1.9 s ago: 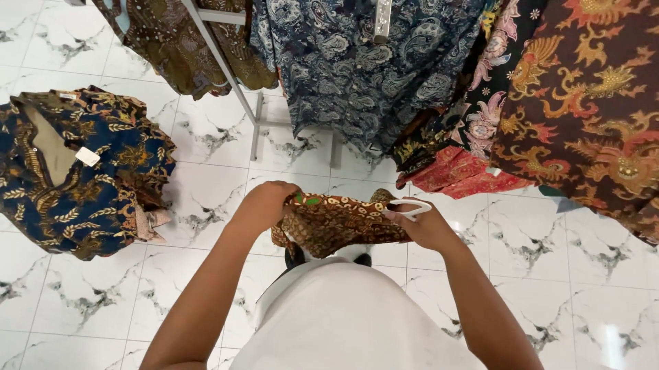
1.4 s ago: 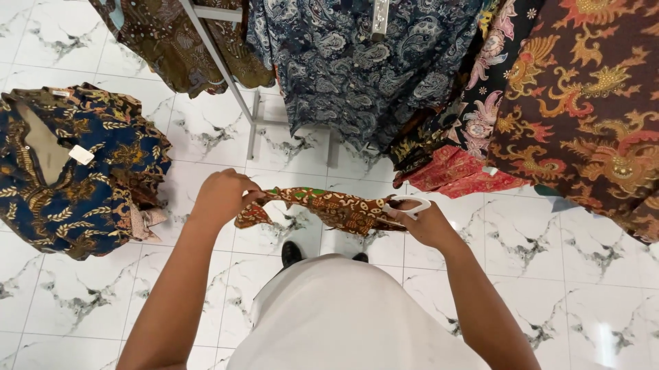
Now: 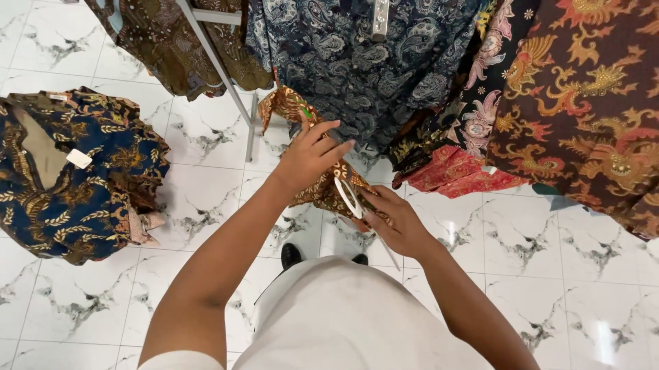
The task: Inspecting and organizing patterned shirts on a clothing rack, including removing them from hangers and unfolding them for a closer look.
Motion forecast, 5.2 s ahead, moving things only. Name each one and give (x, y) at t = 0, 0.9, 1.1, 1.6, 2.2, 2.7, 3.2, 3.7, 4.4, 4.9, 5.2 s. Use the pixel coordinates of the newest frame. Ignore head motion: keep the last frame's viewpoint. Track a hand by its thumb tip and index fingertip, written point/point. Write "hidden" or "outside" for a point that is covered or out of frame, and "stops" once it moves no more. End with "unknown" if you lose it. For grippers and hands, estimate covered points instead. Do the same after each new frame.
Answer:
brown and orange batik shirt: (324, 180) (341, 179) (341, 172) (343, 190) (331, 186) (336, 165) (338, 157) (346, 149) (337, 137) (327, 141) (326, 135)
white plastic hanger: (352, 203) (342, 182) (338, 173) (340, 159) (344, 156) (353, 136) (366, 116) (364, 84) (365, 85) (367, 79) (360, 73)
left hand: (340, 151)/(349, 148) (329, 144)/(331, 144) (311, 133)/(319, 129) (300, 140)/(301, 130) (307, 159)/(308, 145) (318, 148)/(307, 151) (329, 126)/(316, 131) (331, 94)/(317, 79) (253, 112)/(232, 91) (211, 102)/(208, 93) (190, 91)/(198, 77)
right hand: (365, 212)/(355, 190) (408, 209)/(407, 204) (415, 207)/(415, 205) (420, 203)/(425, 201) (410, 187)/(419, 188) (339, 200)/(345, 185) (378, 123)/(393, 111) (391, 89)/(409, 92) (435, 137)/(457, 120) (453, 144)/(464, 134) (463, 134)/(475, 122)

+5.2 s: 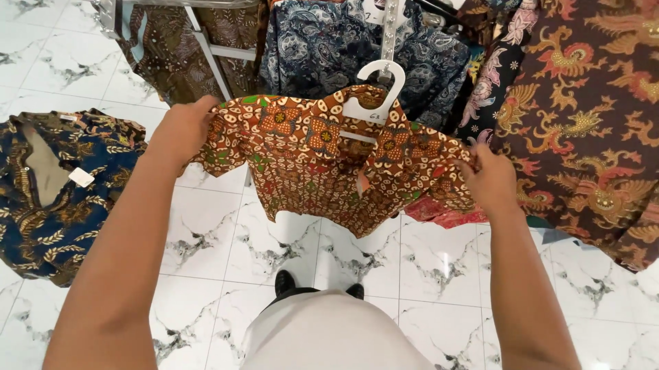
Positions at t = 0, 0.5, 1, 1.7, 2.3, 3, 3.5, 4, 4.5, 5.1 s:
brown and orange batik shirt: (332, 162) (341, 144) (343, 147) (335, 143) (348, 152) (351, 164) stops
left hand: (207, 118)/(216, 106) (282, 101)/(269, 72) (259, 106)/(265, 101) (297, 194)/(296, 183) (329, 222)/(328, 205) (344, 224)/(346, 204) (342, 219)/(341, 218) (341, 211)/(339, 211) (348, 214)/(346, 211) (346, 216)/(348, 213)
right hand: (459, 167)/(470, 156) (423, 134)/(430, 147) (435, 130)/(454, 114) (331, 171)/(343, 155) (353, 199)/(364, 199) (369, 232)/(382, 217) (372, 228)/(372, 228) (372, 225)/(384, 225) (376, 220)/(376, 219) (371, 215)/(377, 217)

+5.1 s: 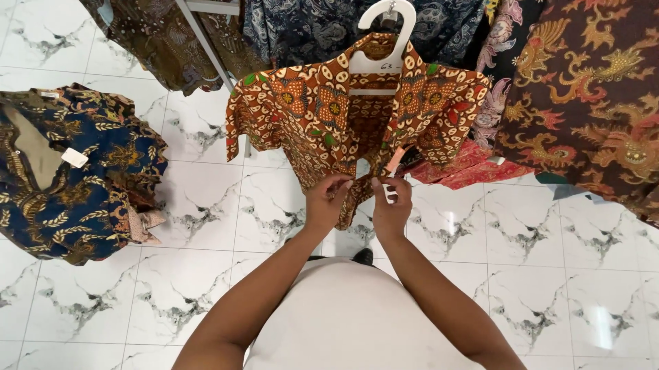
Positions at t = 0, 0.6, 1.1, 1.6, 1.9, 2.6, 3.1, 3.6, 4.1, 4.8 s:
left hand: (350, 182)/(352, 179) (355, 182)/(357, 178) (356, 183)/(359, 178) (354, 185)/(358, 177) (357, 184)/(359, 176) (356, 187)/(361, 176) (360, 187)/(364, 178) (362, 184)/(367, 176) (360, 184)/(367, 169) (361, 178)/(370, 169)
right hand: (377, 179)/(383, 181) (372, 184)/(376, 184) (365, 188)/(367, 187) (364, 189)/(364, 186) (365, 190)/(364, 185) (367, 192)/(367, 187) (369, 192)/(370, 187) (370, 189)/(369, 189) (370, 187)/(369, 194) (384, 176)/(397, 182)

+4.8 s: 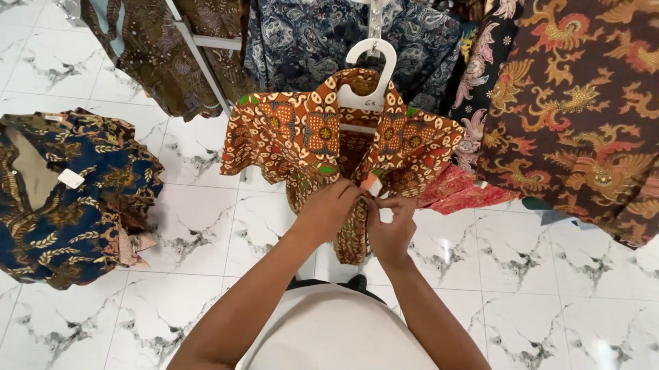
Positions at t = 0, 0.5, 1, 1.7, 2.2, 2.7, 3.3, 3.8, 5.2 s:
left hand: (351, 200)/(359, 192) (358, 202)/(367, 196) (357, 202)/(365, 196) (344, 190)/(338, 174) (336, 185)/(338, 172) (342, 184)/(345, 176) (341, 187)/(344, 186) (347, 186)/(347, 186) (352, 181)/(352, 173)
right hand: (373, 198)/(385, 204) (375, 201)/(392, 196) (375, 200)/(380, 201) (355, 212)/(355, 206) (361, 207)/(358, 201) (362, 208)/(371, 189) (364, 181)/(375, 164) (371, 165)/(370, 164) (361, 189)/(361, 183)

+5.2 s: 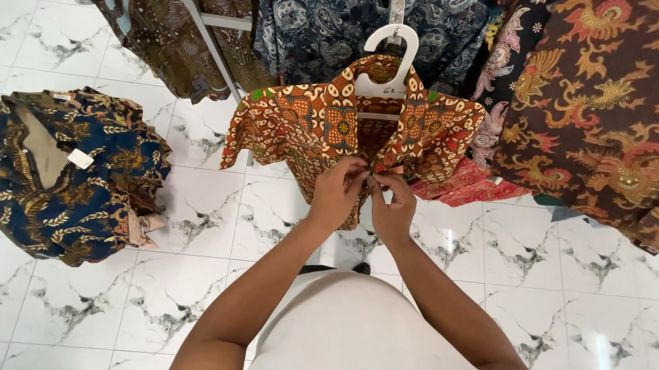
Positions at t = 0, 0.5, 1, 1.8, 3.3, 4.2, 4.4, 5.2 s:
left hand: (364, 173)/(364, 165) (366, 176)/(373, 164) (381, 179)/(410, 172) (382, 173)/(392, 159) (363, 148)/(373, 145) (373, 149)/(369, 141) (369, 135)/(365, 133) (382, 139)/(375, 143)
right hand: (373, 181)/(373, 176) (371, 181)/(377, 190) (387, 178)/(389, 170) (393, 165)/(393, 173) (396, 171)/(387, 179) (393, 140)/(394, 143) (398, 144)/(397, 146) (384, 154)/(395, 155)

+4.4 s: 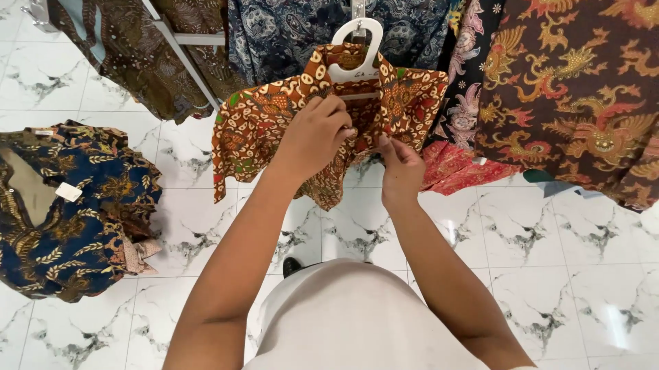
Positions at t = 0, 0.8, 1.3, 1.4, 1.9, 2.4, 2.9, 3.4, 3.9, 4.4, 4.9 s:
brown and orange batik shirt: (335, 125) (342, 138) (340, 139) (342, 139) (346, 139) (345, 136) (347, 128) (348, 129) (349, 135) (348, 137) (348, 129)
left hand: (349, 130)/(346, 128) (363, 132)/(357, 137) (361, 129)/(356, 136) (363, 129)/(359, 138) (371, 119)/(368, 133) (377, 123)/(375, 130) (369, 116)/(371, 124) (369, 119)/(372, 131) (360, 119)/(424, 93) (384, 126)/(382, 116) (388, 124)/(381, 120)
right hand: (379, 135)/(379, 137) (366, 146)/(378, 146) (360, 149)/(371, 144) (363, 148)/(375, 143) (369, 139)/(378, 139) (380, 134)/(386, 134) (381, 132)/(382, 128) (374, 132)/(384, 138) (386, 136)/(385, 138) (398, 126)/(404, 137) (399, 122)/(402, 138)

